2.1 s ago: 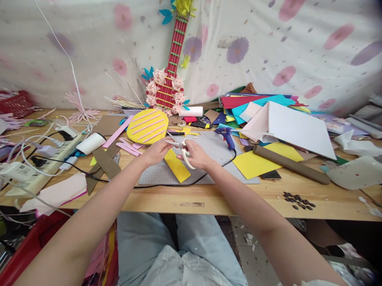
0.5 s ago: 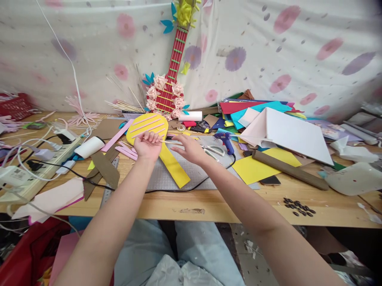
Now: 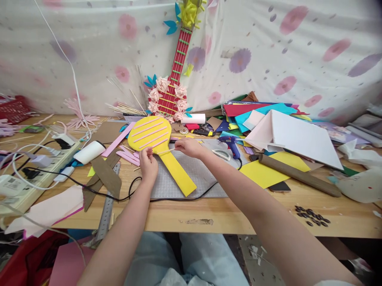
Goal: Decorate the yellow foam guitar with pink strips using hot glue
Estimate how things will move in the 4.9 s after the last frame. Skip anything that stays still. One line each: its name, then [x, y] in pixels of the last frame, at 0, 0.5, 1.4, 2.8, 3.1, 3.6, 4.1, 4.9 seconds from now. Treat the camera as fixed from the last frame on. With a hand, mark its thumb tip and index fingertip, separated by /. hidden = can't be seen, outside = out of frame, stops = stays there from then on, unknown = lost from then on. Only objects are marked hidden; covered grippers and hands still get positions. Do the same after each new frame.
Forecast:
thin wooden stick: [162, 151] [159, 150] [159, 150] [159, 150] [159, 150] [159, 150] [158, 150] [178, 140]
left hand: [151, 156]/[152, 149] [150, 161]/[151, 143] [156, 162]/[155, 143] [154, 162]/[147, 142] [151, 162]/[142, 143] [150, 162]/[143, 144] [151, 162]/[142, 145] [181, 141]/[185, 140]
right hand: [175, 148]/[176, 150] [172, 145]/[175, 145] [172, 145]/[174, 145] [168, 147]/[171, 148] [168, 147]/[170, 148] [168, 148]/[171, 148] [168, 147]/[171, 148] [178, 141]/[181, 147]

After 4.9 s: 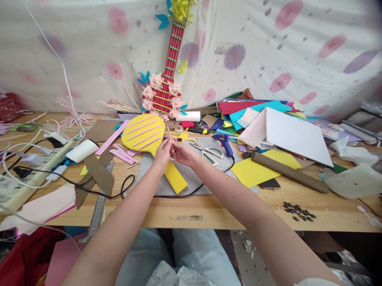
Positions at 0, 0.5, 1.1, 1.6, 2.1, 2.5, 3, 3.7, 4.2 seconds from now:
white-handled scissors: [208, 152] [208, 152] [209, 154] [195, 152] [190, 151] [190, 150] [189, 151] [191, 152] [192, 152]
thin wooden stick: [170, 139] [165, 143] [160, 154] [168, 150] [170, 148] [174, 142] [174, 143] [177, 147] [176, 143]
left hand: [173, 139]/[177, 139] [167, 133]/[169, 136] [168, 146]/[167, 149] [174, 142]/[175, 147] [177, 143]/[176, 147] [177, 142]/[177, 146] [175, 144]/[175, 150] [179, 148]/[175, 155] [178, 144]/[177, 150]
right hand: [170, 139]/[172, 145] [189, 143]/[191, 143] [210, 159]/[212, 156] [186, 158]/[192, 153] [180, 155]/[187, 156] [185, 151]/[189, 153] [183, 153]/[187, 153] [186, 154]/[187, 153] [188, 154]/[190, 155]

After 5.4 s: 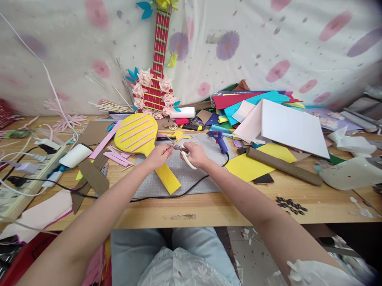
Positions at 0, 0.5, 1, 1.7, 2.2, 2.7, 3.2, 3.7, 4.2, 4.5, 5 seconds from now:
left hand: [172, 148]/[168, 156] [172, 145]/[171, 151] [172, 144]/[173, 149] [171, 145]/[171, 151] [168, 145]/[166, 152] [167, 145]/[168, 150] [167, 145]/[170, 150] [167, 145]/[166, 151] [169, 149]/[167, 156] [167, 145]/[166, 153] [168, 145]/[170, 149]
right hand: [182, 154]/[184, 153] [184, 153]/[186, 153] [182, 154]/[185, 155] [182, 154]/[185, 155] [177, 152]/[179, 150] [174, 153]/[178, 154] [173, 154]/[177, 154] [175, 155]/[180, 155] stops

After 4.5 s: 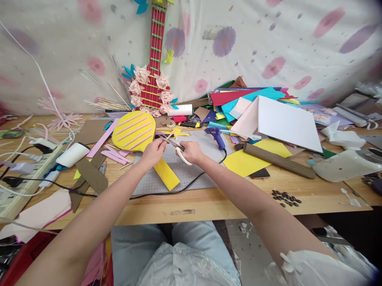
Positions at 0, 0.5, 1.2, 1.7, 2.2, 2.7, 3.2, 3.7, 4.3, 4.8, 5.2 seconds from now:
white-handled scissors: [180, 150] [179, 150] [180, 151] [193, 156] stops
thin wooden stick: [165, 141] [164, 141] [165, 142] [167, 142] [168, 141] [165, 138] [168, 143] [168, 140] [166, 136] [163, 135] [158, 131]
left hand: [166, 142]/[164, 150] [166, 142]/[168, 146] [168, 141]/[170, 147] [167, 145]/[169, 149] [168, 143]/[167, 147] [164, 141]/[160, 142] [163, 147]/[161, 147] [167, 142]/[162, 144] [165, 136]/[162, 144] [163, 135]/[159, 138] [159, 128]/[154, 135]
right hand: [177, 151]/[180, 151] [176, 151]/[179, 151] [177, 152]/[180, 152] [184, 139]/[185, 135] [170, 140]/[173, 145] [164, 138]/[170, 140] [165, 144]/[172, 147] [170, 141]/[175, 147] [167, 134]/[171, 137] [164, 133]/[168, 137] [176, 129]/[175, 133]

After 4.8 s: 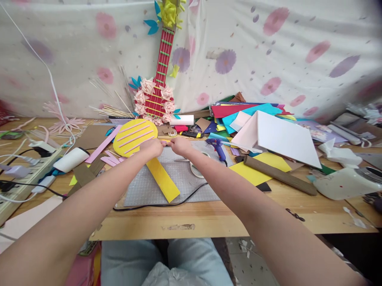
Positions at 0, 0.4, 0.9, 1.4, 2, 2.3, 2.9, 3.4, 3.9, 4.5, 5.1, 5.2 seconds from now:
white-handled scissors: [193, 166] [193, 166] [193, 166] [195, 164] [201, 162] [195, 154] [186, 160] [185, 160] [188, 161] [189, 159] [186, 162] [186, 161]
thin wooden stick: [165, 143] [161, 139] [174, 146] [174, 146] [165, 150] stops
short wooden stick piece: hidden [179, 137] [182, 150] hidden hidden hidden hidden hidden hidden hidden hidden hidden
left hand: [165, 143]/[161, 146] [162, 136]/[157, 142] [176, 149]/[176, 144] [175, 146]/[177, 150] [171, 153]/[173, 154] [174, 152]/[176, 152] [173, 152]/[173, 156] [172, 153]/[173, 156] [173, 153]/[175, 157] [175, 154]/[177, 156] [175, 154]/[176, 160] [174, 154]/[176, 160]
right hand: [167, 142]/[170, 145] [179, 138]/[177, 142] [180, 148]/[181, 151] [196, 163]/[197, 155] [204, 166]/[205, 164] [188, 157]/[195, 151] [178, 164]/[187, 161] [177, 162]/[186, 161] [180, 164]/[187, 161] [181, 161]/[189, 161] [180, 165]/[188, 163] [180, 164]/[190, 164]

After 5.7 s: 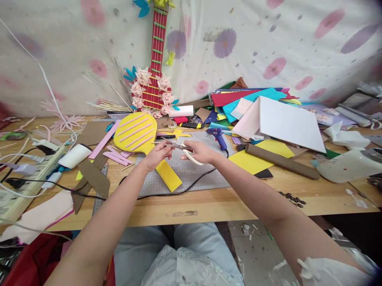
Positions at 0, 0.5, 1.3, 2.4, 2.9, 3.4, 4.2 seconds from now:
white-handled scissors: [186, 152] [186, 152] [189, 151] [201, 147] stops
thin wooden stick: [165, 144] [166, 144] [165, 143] hidden [133, 154] [134, 156] [136, 158]
short wooden stick piece: hidden hidden hidden [166, 142] [165, 142] [181, 148] [188, 145]
right hand: [179, 158]/[186, 153] [179, 156]/[190, 155] [181, 156]/[189, 154] [201, 149]/[205, 143] [172, 144]/[170, 140] [178, 146]/[181, 147] [184, 149]/[186, 147]

